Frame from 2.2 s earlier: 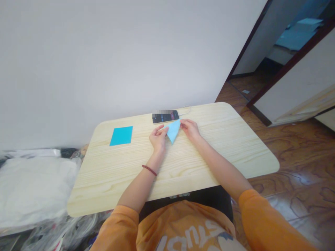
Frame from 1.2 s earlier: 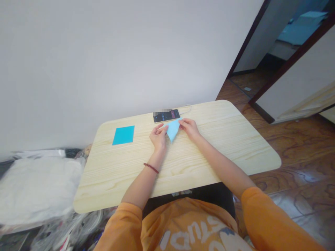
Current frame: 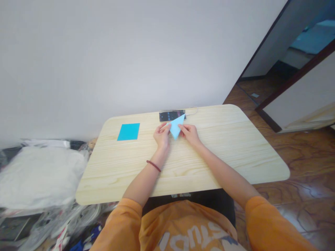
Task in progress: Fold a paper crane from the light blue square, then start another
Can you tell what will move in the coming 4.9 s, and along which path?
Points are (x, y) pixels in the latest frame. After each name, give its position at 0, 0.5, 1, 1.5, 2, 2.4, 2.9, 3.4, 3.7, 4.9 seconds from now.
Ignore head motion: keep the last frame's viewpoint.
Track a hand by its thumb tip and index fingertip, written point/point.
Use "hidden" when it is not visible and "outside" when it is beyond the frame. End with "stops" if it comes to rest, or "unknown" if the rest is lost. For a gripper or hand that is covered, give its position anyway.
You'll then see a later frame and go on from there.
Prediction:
light blue origami paper: (176, 126) (175, 125) (172, 124) (171, 120) (176, 122) (176, 124) (168, 120) (177, 125) (177, 131) (173, 130)
left hand: (171, 123)/(166, 123) (169, 122)/(164, 123) (166, 122)/(161, 123) (166, 123)/(162, 124) (176, 127)/(174, 125) (176, 129)/(176, 121) (165, 125)/(165, 116) (176, 130)/(177, 122) (176, 129)/(174, 120) (172, 125)/(167, 117)
right hand: (178, 124)/(180, 133) (174, 128)/(177, 136) (173, 129)/(177, 135) (176, 128)/(179, 130) (185, 123)/(186, 125) (184, 125)/(186, 126) (191, 122)/(192, 124) (184, 124)/(186, 126) (181, 127)/(184, 128) (182, 126)/(182, 126)

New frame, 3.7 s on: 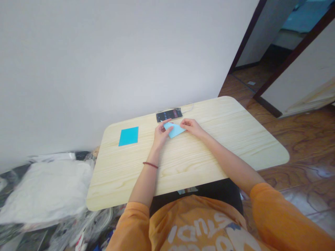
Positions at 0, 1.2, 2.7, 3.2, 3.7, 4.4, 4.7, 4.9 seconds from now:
left hand: (174, 128)/(171, 120) (170, 125)/(164, 118) (171, 129)/(169, 121) (169, 126)/(168, 124) (166, 124)/(166, 125) (174, 130)/(165, 118) unknown
right hand: (179, 126)/(181, 127) (179, 125)/(179, 125) (184, 123)/(184, 122) (182, 124)/(183, 124) (179, 125)/(177, 125) (179, 125)/(180, 124) (182, 123)/(186, 119) (183, 124)/(181, 123)

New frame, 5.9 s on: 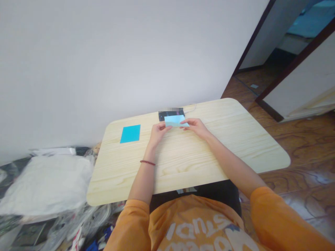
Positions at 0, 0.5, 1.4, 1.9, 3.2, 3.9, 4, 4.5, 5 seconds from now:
left hand: (173, 128)/(173, 125) (173, 128)/(172, 127) (172, 133)/(176, 126) (175, 129)/(174, 119) (177, 127)/(176, 124) (176, 124)/(176, 118) (175, 124)/(176, 119) (177, 125)/(174, 118) (178, 125)/(177, 121)

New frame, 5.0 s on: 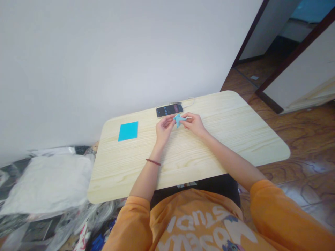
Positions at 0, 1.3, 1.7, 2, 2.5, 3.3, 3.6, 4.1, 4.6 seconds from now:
left hand: (177, 121)/(175, 116) (178, 122)/(176, 116) (177, 121)/(176, 121) (170, 118)/(169, 118) (171, 118)/(169, 119) (170, 118)/(168, 119) (169, 118)/(167, 118) (175, 121)/(172, 120) (176, 122)/(176, 120)

